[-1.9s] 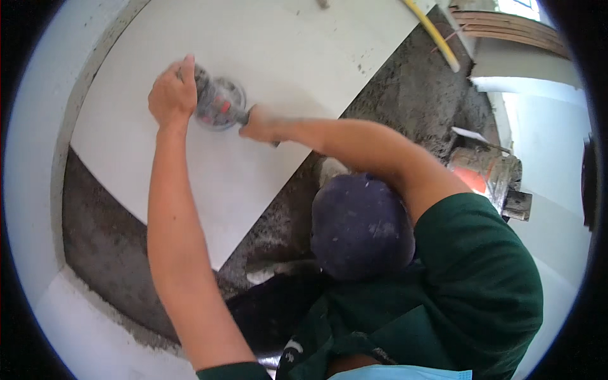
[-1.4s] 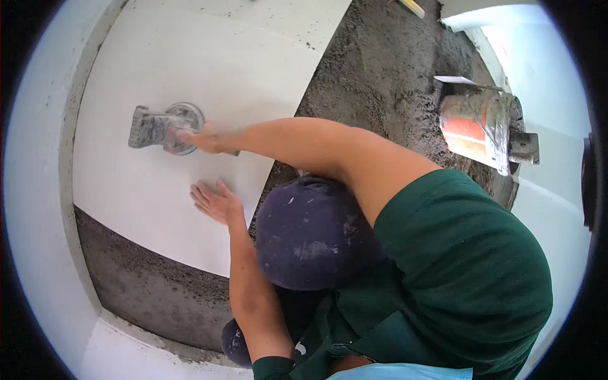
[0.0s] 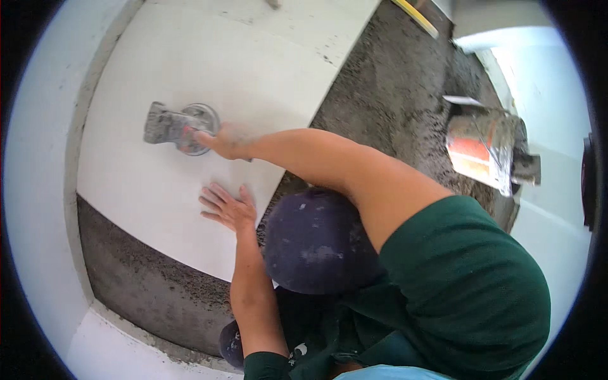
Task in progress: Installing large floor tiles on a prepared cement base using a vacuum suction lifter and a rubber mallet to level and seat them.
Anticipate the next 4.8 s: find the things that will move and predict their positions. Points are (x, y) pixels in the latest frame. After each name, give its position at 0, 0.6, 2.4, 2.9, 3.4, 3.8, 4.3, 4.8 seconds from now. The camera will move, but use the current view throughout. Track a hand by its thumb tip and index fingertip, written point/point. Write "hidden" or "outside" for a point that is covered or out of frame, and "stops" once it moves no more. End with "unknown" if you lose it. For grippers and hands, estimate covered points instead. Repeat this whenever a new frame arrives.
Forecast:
left hand: (241, 186)/(209, 185) (248, 186)/(216, 183) (247, 180)/(217, 175) unknown
right hand: (193, 137)/(226, 152) (201, 136)/(232, 146) (207, 121)/(234, 137) (208, 120)/(232, 136) (206, 119)/(231, 136) (207, 119)/(232, 136) (210, 120)/(236, 136) (208, 131)/(234, 143)

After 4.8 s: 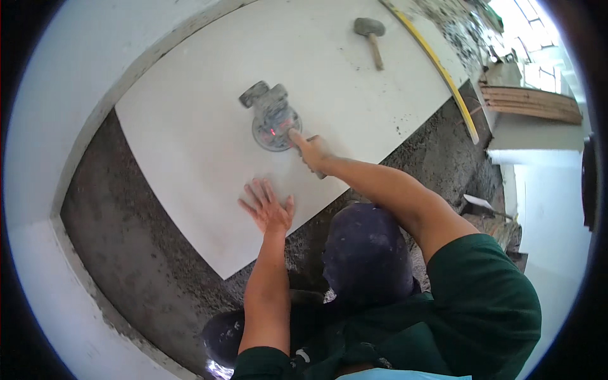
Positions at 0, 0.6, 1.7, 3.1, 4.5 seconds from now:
grey handheld suction tile vibrator: (275, 121) (280, 115) (281, 118) (320, 143) (309, 140)
left hand: (290, 196)/(263, 179) (287, 193)/(261, 174) (283, 90)/(260, 85) (323, 124)/(297, 129) unknown
right hand: (291, 131)/(303, 154) (286, 129)/(301, 157) (294, 152)/(296, 153) (341, 173)/(345, 171) (329, 151)/(345, 169)

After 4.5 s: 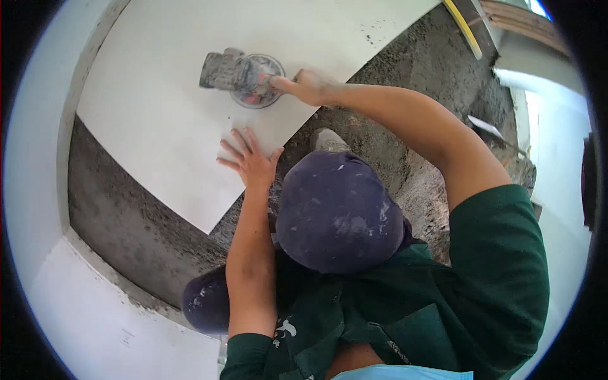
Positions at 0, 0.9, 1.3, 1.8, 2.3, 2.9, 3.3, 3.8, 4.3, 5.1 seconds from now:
right hand: (271, 83)/(302, 98) (282, 74)/(306, 92) (282, 73)/(306, 92) (283, 73)/(307, 92) (280, 73)/(306, 93) (280, 73)/(305, 92) (281, 72)/(307, 92) (282, 72)/(308, 91) (282, 73)/(308, 93) (267, 86)/(299, 98)

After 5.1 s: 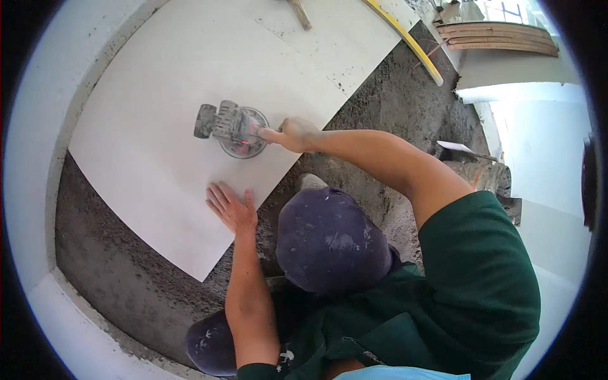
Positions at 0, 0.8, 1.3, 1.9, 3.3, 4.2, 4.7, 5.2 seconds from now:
right hand: (257, 133)/(285, 144) (256, 133)/(285, 142) (262, 134)/(278, 145) (263, 134)/(284, 145) (267, 128)/(296, 143) (261, 131)/(289, 143) (285, 115)/(293, 132) (270, 151)/(289, 146)

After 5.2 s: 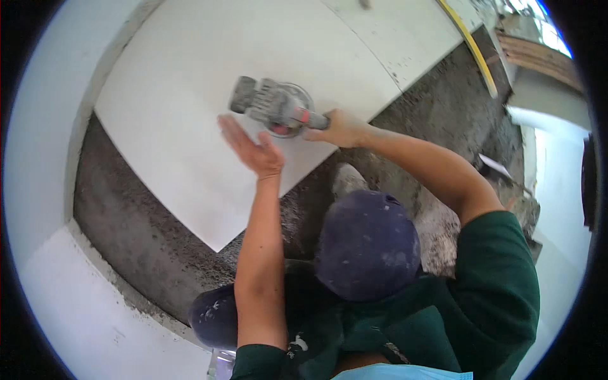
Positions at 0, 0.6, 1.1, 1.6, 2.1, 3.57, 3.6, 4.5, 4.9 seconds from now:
grey handheld suction tile vibrator: (280, 107) (287, 105) (267, 91) (160, 70) (156, 69) stops
left hand: (266, 128)/(229, 118) (300, 104)/(267, 95) (268, 88)/(236, 81) (136, 60)/(133, 66) (171, 125)/(146, 122) (173, 124)/(147, 122) stops
right hand: (307, 139)/(328, 135) (316, 132)/(331, 130) (308, 124)/(314, 120) (172, 89)/(181, 86) (161, 65)/(186, 76) (162, 64)/(187, 74) stops

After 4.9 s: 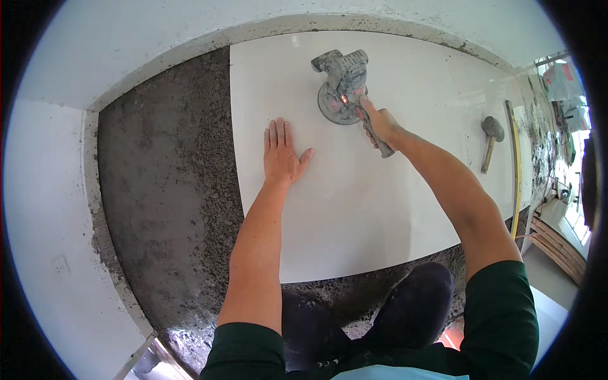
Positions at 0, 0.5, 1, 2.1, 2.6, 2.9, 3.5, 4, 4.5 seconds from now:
grey handheld suction tile vibrator: (345, 91) (340, 91) (345, 88) (342, 92) (345, 90) (327, 90) (338, 90) stops
right hand: (361, 96)/(366, 128) (355, 97)/(363, 126) (354, 94)/(356, 126) (355, 94)/(363, 126) (352, 92)/(359, 126) (335, 93)/(341, 123) (388, 107)/(386, 110) (444, 185)/(463, 186) (440, 228)/(460, 227)

